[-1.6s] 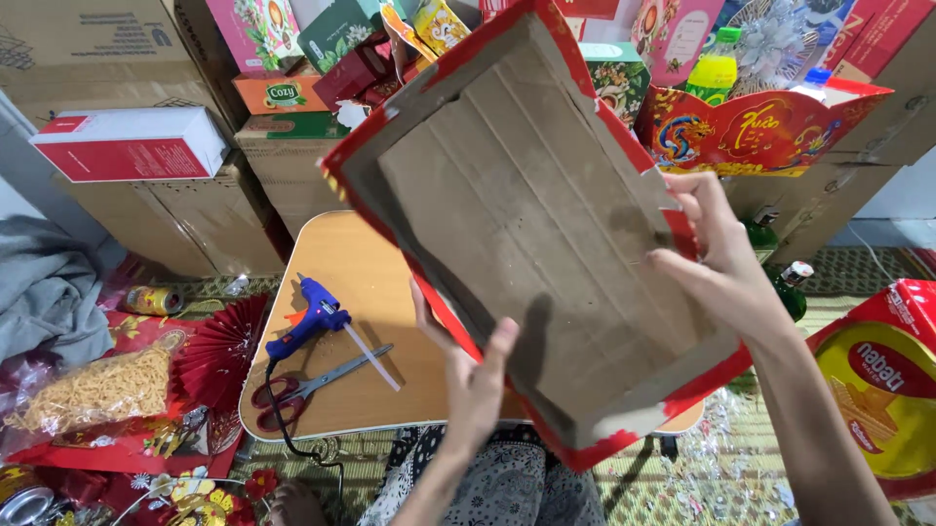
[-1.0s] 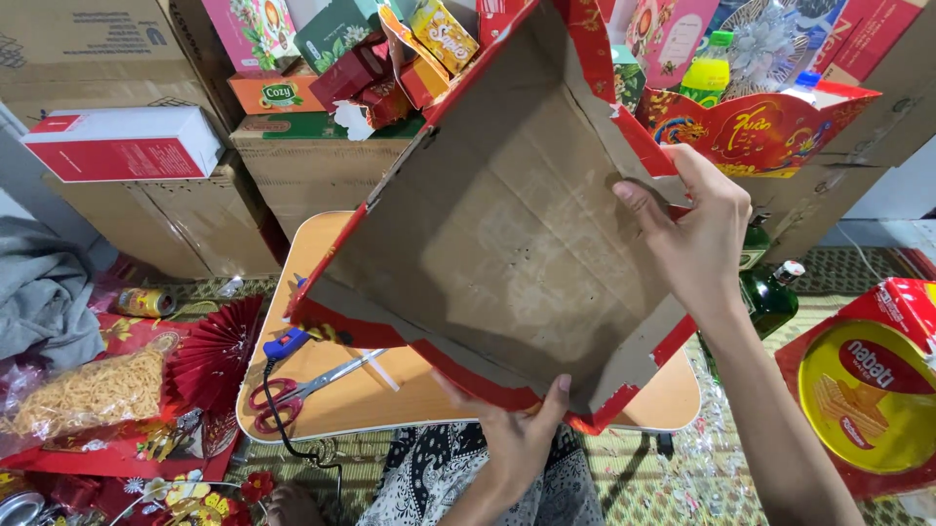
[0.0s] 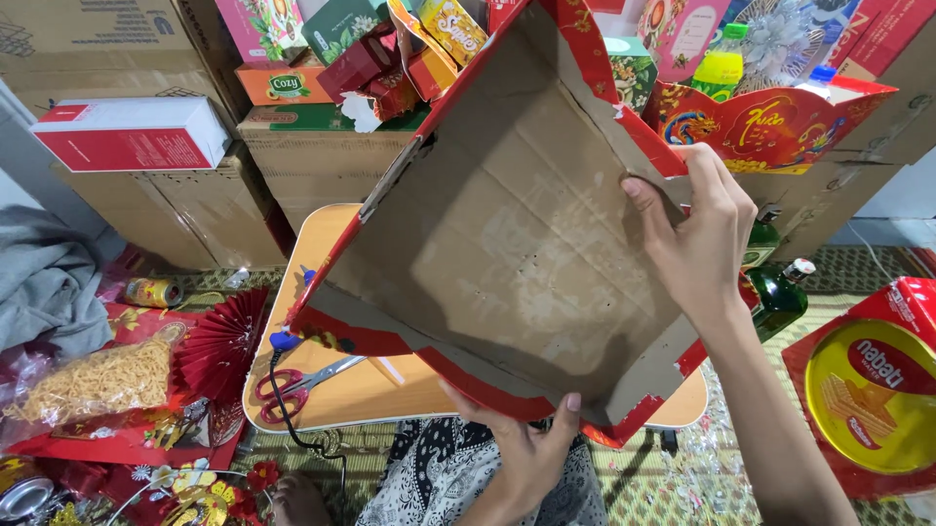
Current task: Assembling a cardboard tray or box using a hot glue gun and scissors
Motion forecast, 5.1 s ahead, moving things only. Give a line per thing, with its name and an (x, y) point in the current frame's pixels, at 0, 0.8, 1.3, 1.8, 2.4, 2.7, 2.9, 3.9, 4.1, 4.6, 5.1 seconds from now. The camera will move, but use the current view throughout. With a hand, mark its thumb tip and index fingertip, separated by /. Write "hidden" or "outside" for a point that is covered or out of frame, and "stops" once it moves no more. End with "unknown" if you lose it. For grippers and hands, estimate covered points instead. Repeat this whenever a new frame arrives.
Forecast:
red-edged cardboard tray: (521, 234) (522, 233) (520, 235) (510, 246) (538, 302) (536, 297) stops
left hand: (565, 399)/(452, 381) (556, 400)/(449, 376) (556, 401)/(447, 379) (535, 391)/(432, 355) (422, 248)/(433, 220) (436, 221)/(443, 219) (435, 223)/(440, 222) (633, 367)/(648, 319) (627, 359)/(631, 334) (604, 338)/(603, 321) (597, 325)/(594, 321)
right hand: (630, 180)/(663, 154) (643, 198)/(660, 163) (651, 213)/(655, 164) (646, 229)/(626, 168) (687, 235)/(663, 227) (650, 263)/(642, 266) (655, 265)/(646, 271) (646, 345)/(578, 271) (636, 335)/(583, 279) (611, 317)/(569, 278) (603, 323)/(577, 272)

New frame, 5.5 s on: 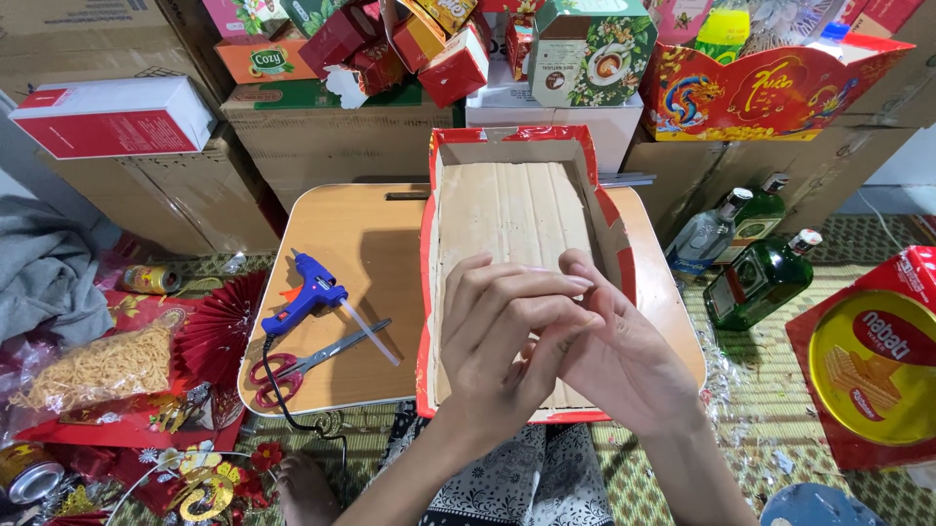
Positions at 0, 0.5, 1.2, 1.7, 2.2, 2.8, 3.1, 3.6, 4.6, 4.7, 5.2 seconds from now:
red-edged cardboard tray: (524, 275) (524, 275) (535, 283) (539, 289) (565, 253) (545, 269) (546, 271) (543, 268) (540, 265) (538, 265) (533, 260)
blue hot glue gun: (316, 289) (316, 289) (316, 289) (316, 289) (316, 289) (316, 289) (316, 289) (311, 294) (644, 207) (648, 217) (644, 222)
left hand: (588, 317)/(585, 314) (405, 269)/(436, 276) (300, 394)/(280, 357) (506, 460)/(499, 439) (391, 302)/(396, 268) (353, 254)/(385, 261) (334, 242)/(363, 244) (292, 325)/(291, 296) (636, 207)/(624, 253) (646, 217)/(633, 262) (642, 223)/(630, 267)
right hand: (593, 318)/(564, 259) (717, 239)/(723, 280) (563, 144)/(558, 120) (584, 138)/(581, 133) (760, 188)/(756, 174) (738, 289)/(745, 272) (737, 289)/(730, 287) (730, 265)/(707, 231) (708, 290)/(707, 227) (709, 288)/(707, 226) (706, 282)/(707, 223)

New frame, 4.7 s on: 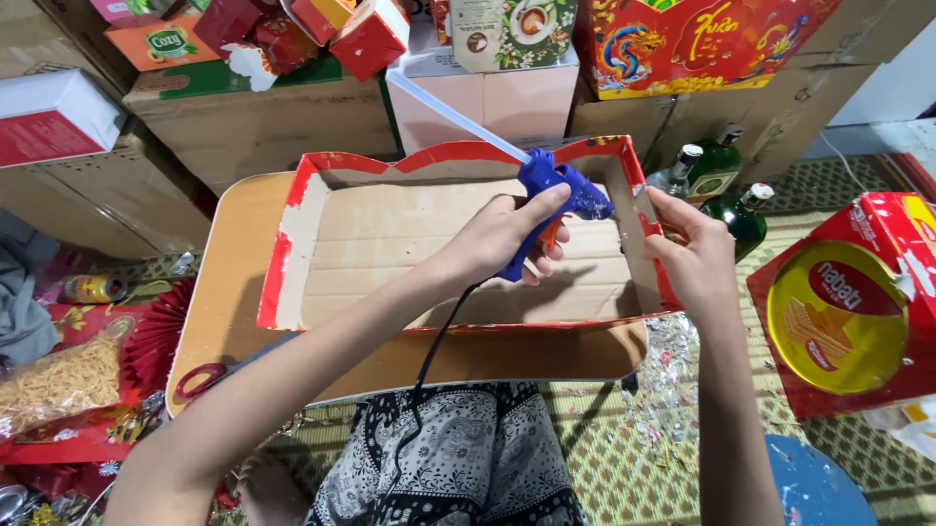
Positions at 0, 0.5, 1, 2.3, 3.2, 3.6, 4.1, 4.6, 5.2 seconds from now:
red-edged cardboard tray: (465, 245) (457, 241) (457, 243) (464, 246) (455, 223) (458, 223) stops
blue hot glue gun: (553, 190) (561, 193) (571, 191) (219, 233) (208, 288) (217, 289) (228, 293) (233, 296) (237, 296)
left hand: (563, 187)/(561, 236) (571, 192)/(565, 239) (584, 204)/(567, 247) (264, 245)/(257, 245) (273, 315)/(255, 283) (285, 316)/(269, 323) (294, 315)/(275, 328) (298, 316)/(279, 338) (299, 318)/(281, 330)
right hand: (646, 255)/(643, 189) (643, 250)/(642, 186) (642, 249)/(643, 187) (618, 217)/(644, 225) (608, 212)/(659, 177) (611, 219)/(662, 191) (610, 227)/(664, 203) (613, 226)/(669, 204) (623, 225)/(673, 206)

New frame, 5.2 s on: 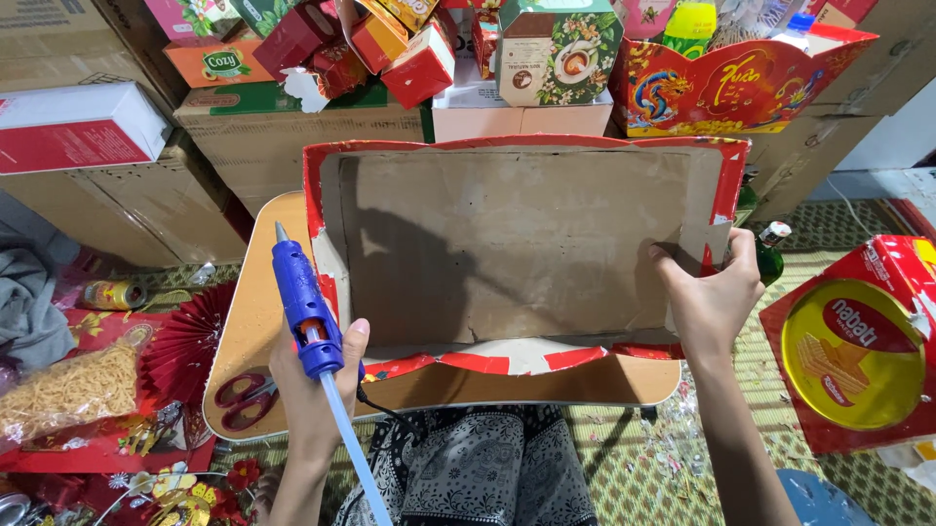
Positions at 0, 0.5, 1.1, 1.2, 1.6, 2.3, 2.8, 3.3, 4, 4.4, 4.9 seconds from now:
red-edged cardboard tray: (513, 248) (514, 257) (484, 257) (486, 254) (485, 254) (482, 251) (480, 252) (481, 252) (517, 253) (524, 289) (522, 286)
blue hot glue gun: (304, 302) (318, 293) (224, 320) (235, 319) (275, 323) stops
left hand: (357, 326)/(339, 337) (361, 318)/(352, 326) (273, 328)/(238, 326) (265, 344)/(237, 334) (287, 358)/(265, 319) (406, 241)/(413, 247) (539, 208)/(561, 203) (215, 226)/(236, 218) (373, 269)/(329, 240) (400, 289)/(374, 289) (357, 268)/(333, 269)
right hand: (660, 252)/(708, 237) (647, 260)/(695, 240) (603, 255)/(658, 234) (604, 255)/(659, 232) (611, 255)/(659, 229) (618, 255)/(660, 229) (623, 255)/(656, 233) (632, 248)/(659, 230) (657, 253)/(699, 224) (640, 260)/(704, 198) (635, 268)/(641, 241)

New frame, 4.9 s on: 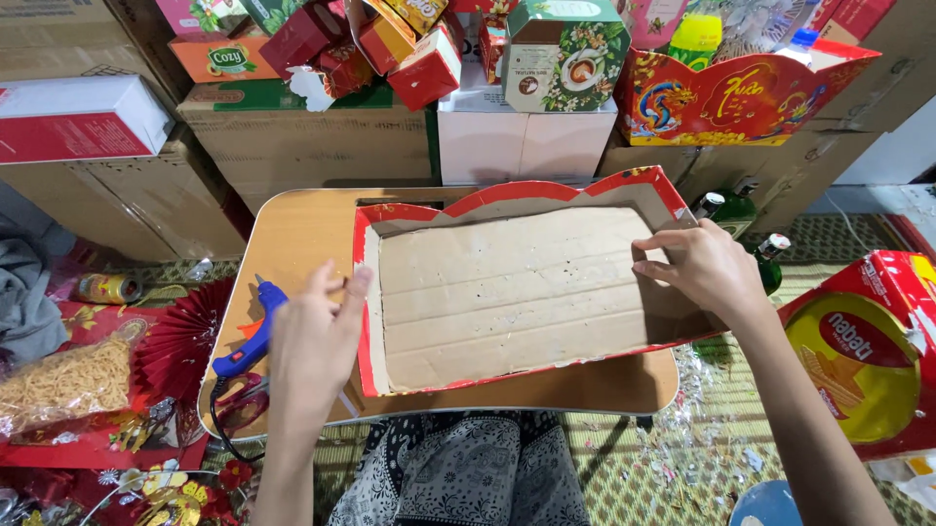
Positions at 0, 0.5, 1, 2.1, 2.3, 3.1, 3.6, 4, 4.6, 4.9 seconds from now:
left hand: (362, 270)/(337, 269) (516, 338)/(472, 345) (521, 290)/(517, 302) (592, 153)/(594, 135) (578, 155)/(528, 162) (563, 205)/(567, 160) (598, 189)/(616, 220) (563, 281)/(500, 303) (536, 257)/(505, 235) (596, 203)/(635, 198)
right hand: (638, 275)/(644, 248) (634, 271)/(644, 247) (634, 271)/(645, 242) (638, 273)/(638, 248) (634, 274)/(641, 247) (631, 278)/(692, 212) (632, 279)/(691, 224) (630, 276)/(686, 221) stops

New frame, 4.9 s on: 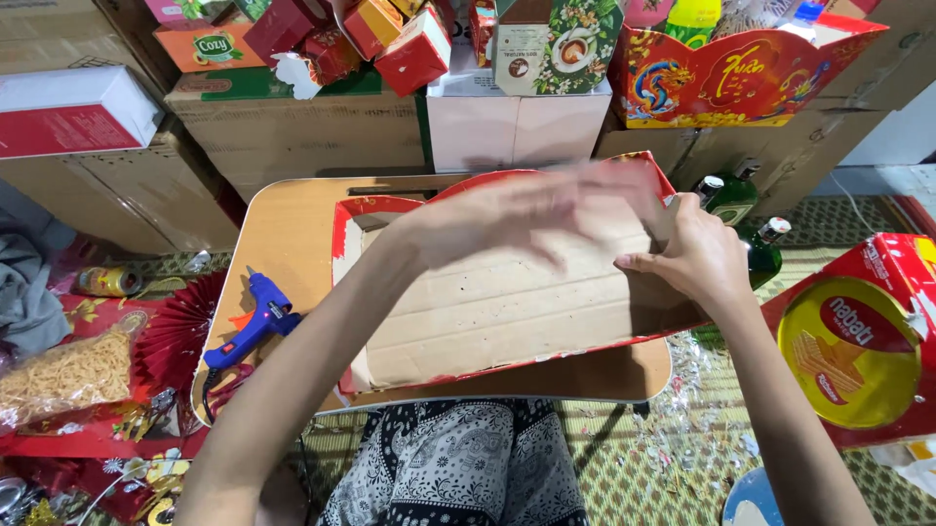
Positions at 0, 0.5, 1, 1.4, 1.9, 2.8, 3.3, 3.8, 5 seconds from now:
red-edged cardboard tray: (506, 278) (509, 281) (510, 279) (513, 279) (511, 281) (535, 285) stops
left hand: (575, 198)/(621, 190) (489, 313)/(431, 331) (517, 286)/(532, 215) (463, 272)/(490, 288) (279, 173)/(287, 143) (340, 168)/(473, 155) (356, 200)/(497, 193) (418, 250)/(487, 201) (490, 282)/(497, 270)
right hand: (626, 267)/(682, 210) (623, 268)/(681, 214) (624, 267)/(681, 211) (625, 261)/(692, 188) (622, 258)/(686, 198) (542, 258)/(566, 150) (510, 239)/(506, 241) (495, 270)/(484, 273) (499, 251)/(504, 264)

